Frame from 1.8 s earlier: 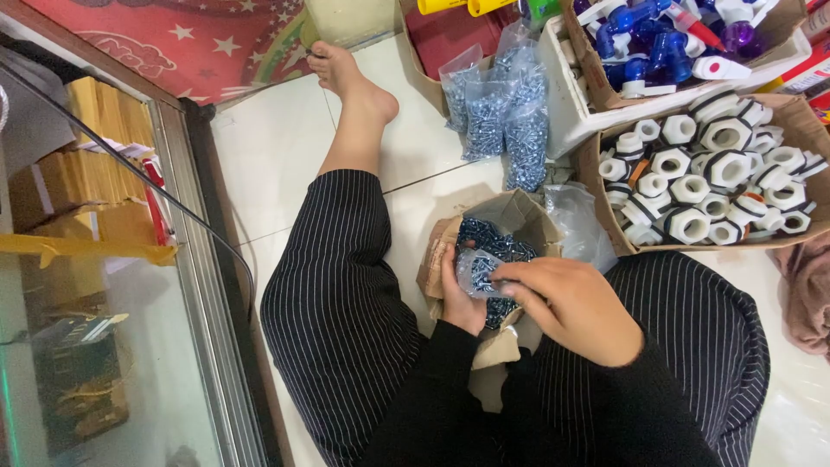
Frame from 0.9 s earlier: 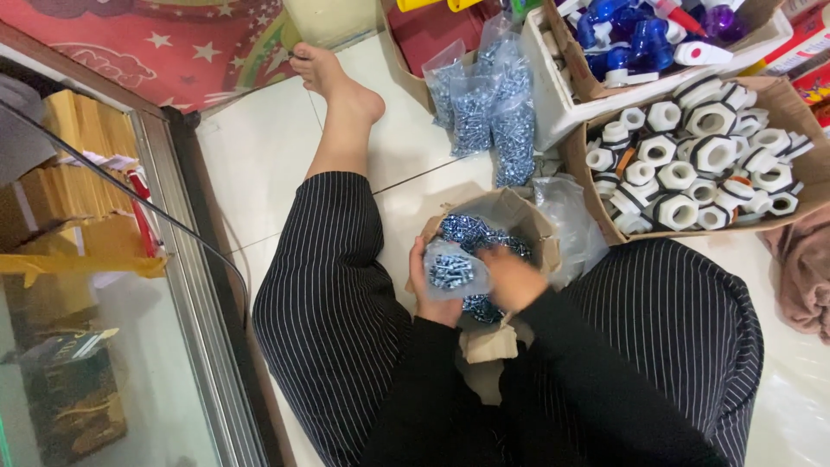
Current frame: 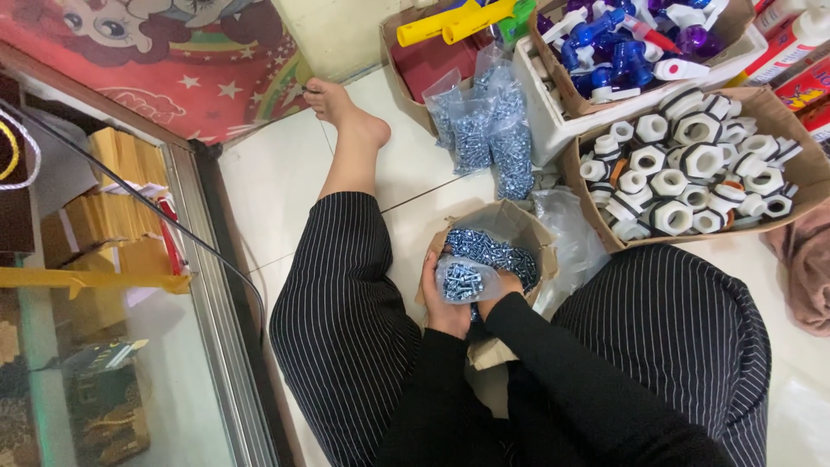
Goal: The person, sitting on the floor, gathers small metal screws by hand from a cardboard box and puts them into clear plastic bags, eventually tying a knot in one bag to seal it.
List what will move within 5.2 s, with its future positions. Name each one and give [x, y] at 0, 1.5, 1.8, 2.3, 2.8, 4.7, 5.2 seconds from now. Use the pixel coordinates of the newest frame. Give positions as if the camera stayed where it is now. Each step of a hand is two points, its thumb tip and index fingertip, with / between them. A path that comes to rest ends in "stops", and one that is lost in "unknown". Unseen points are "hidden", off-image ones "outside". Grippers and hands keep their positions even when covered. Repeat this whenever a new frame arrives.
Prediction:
clear plastic bag of screws: [463, 280] [472, 286] [477, 283] [468, 281] [471, 269] [486, 271] [484, 277]
left hand: [378, 87]/[320, 99] [358, 153]/[318, 104] [360, 97]/[313, 100] [363, 79]/[310, 96] [376, 84]/[320, 98] [361, 154]/[323, 104] [362, 150]/[325, 105]
right hand: [482, 284]/[482, 283] [482, 285]/[467, 273] [500, 281]/[464, 278] [492, 267]/[484, 242] [480, 303]/[480, 299] [505, 260]/[478, 253] [505, 257]/[480, 262]

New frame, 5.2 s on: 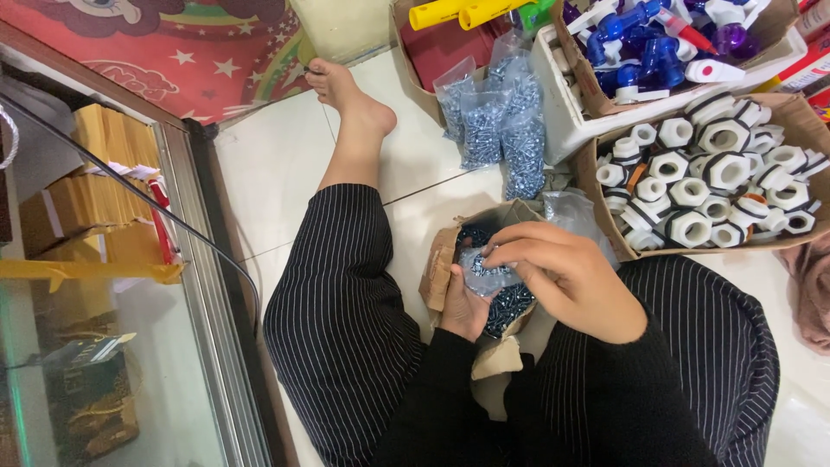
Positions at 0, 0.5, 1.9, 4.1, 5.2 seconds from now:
clear plastic bag of screws: [486, 271] [484, 266] [461, 268] [494, 277] [490, 279]
left hand: [365, 133]/[328, 82] [387, 94]/[321, 75] [371, 51]/[318, 77] [359, 60]/[312, 79] [352, 47]/[308, 79]
right hand: [517, 260]/[490, 264] [525, 266]/[500, 281] [456, 318]/[459, 262] [521, 282]/[510, 264] [521, 290]/[494, 260]

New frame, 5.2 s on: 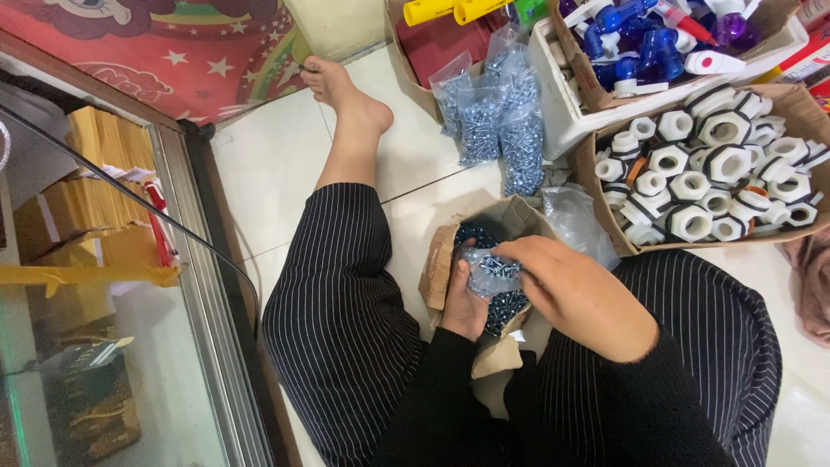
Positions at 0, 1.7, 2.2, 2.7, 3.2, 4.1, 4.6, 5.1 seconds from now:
clear plastic bag of screws: [492, 272] [464, 267] [470, 272] [492, 276] stops
left hand: [350, 42]/[306, 75] [322, 42]/[303, 80] [344, 43]/[301, 78] [379, 90]/[312, 76] [376, 120]/[315, 80] [367, 85]/[312, 77] [376, 120]/[318, 76] [308, 51]/[300, 81]
right hand: [523, 282]/[496, 253] [471, 295]/[473, 288] [522, 287]/[516, 283] [540, 278]/[526, 269] [537, 283]/[520, 268] [519, 285]/[507, 262] [515, 280]/[506, 271] [509, 291]/[506, 263]

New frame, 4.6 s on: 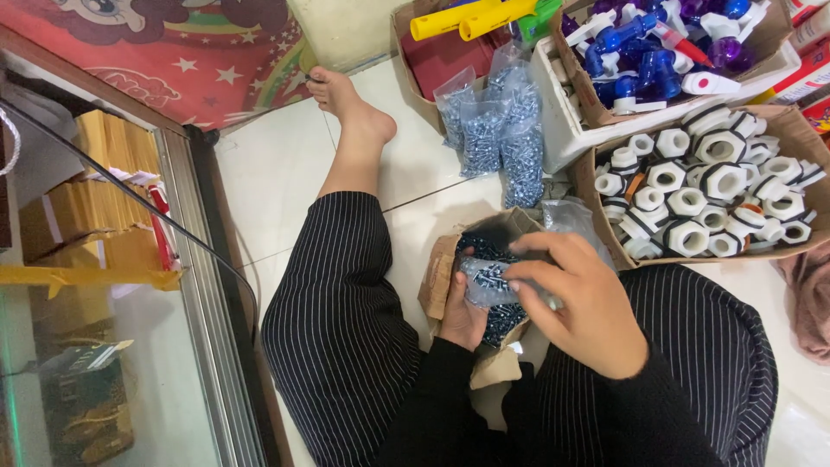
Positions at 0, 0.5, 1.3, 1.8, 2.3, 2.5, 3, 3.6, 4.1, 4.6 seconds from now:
clear plastic bag of screws: [490, 282] [486, 281] [460, 297] [460, 292] [470, 303] [472, 298] [485, 294] stops
handful of small metal screws: hidden hidden hidden hidden hidden [511, 273] [521, 288] [501, 291] [502, 288] hidden
left hand: [381, 128]/[326, 84] [318, 60]/[308, 89] [317, 68]/[316, 87] [337, 55]/[321, 84] [338, 54]/[323, 81] [329, 56]/[322, 81] [369, 68]/[327, 83] [346, 56]/[324, 81] [376, 69]/[334, 89] [358, 58]/[328, 83]
right hand: [515, 285]/[507, 276] [509, 297]/[506, 270] [512, 245]/[503, 230] [465, 314]/[468, 283] [488, 295]/[483, 296] [505, 282]/[497, 284] [517, 301]/[497, 282] [503, 289]/[485, 286] [505, 286]/[489, 281] [504, 295]/[483, 293]

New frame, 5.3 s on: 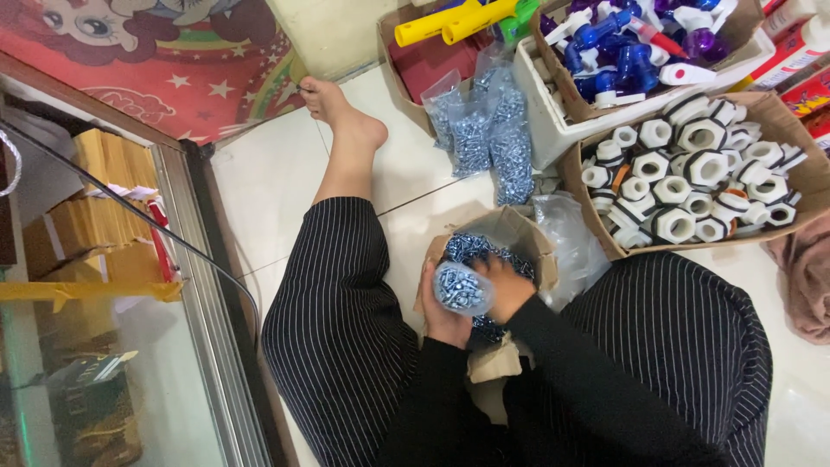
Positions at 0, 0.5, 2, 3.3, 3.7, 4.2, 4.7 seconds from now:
clear plastic bag of screws: [460, 288] [459, 286] [478, 282] [473, 283] [478, 281] [457, 283] [442, 281]
left hand: [336, 64]/[316, 91] [335, 61]/[318, 87] [357, 146]/[316, 99] [369, 98]/[313, 93] [365, 134]/[319, 99] [361, 137]/[322, 88] [336, 80]/[299, 83]
right hand: [477, 295]/[476, 263] [471, 298]/[472, 288] [490, 287]/[473, 260] [501, 285]/[457, 280] [498, 268]/[475, 240] [482, 295]/[487, 268] [482, 286]/[485, 289]

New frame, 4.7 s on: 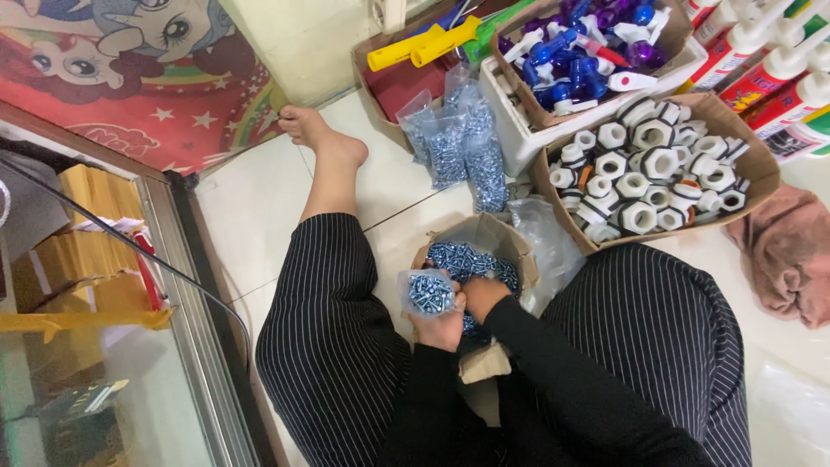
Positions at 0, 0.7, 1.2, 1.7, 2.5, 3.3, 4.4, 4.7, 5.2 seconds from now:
clear plastic bag of screws: [429, 293] [444, 291] [444, 277] [452, 283] [461, 298] [486, 314] [495, 302] [493, 306] [487, 301]
handful of small metal screws: hidden [495, 258] [461, 284] [458, 288] hidden hidden hidden hidden hidden
left hand: [316, 109]/[281, 113] [304, 125]/[288, 129] [291, 123]/[277, 123] [272, 136]/[260, 134] [437, 272]/[458, 267] [324, 109]/[334, 125] [297, 119]/[325, 127] [302, 120]/[328, 127] [308, 120]/[332, 121]
right hand: [469, 296]/[472, 299] [496, 258]/[488, 245] [456, 291]/[448, 284] [454, 298]/[450, 280] [455, 311]/[437, 313] [488, 317]/[479, 288] [517, 284]/[497, 273] [507, 289]/[493, 274] [511, 294]/[490, 280]

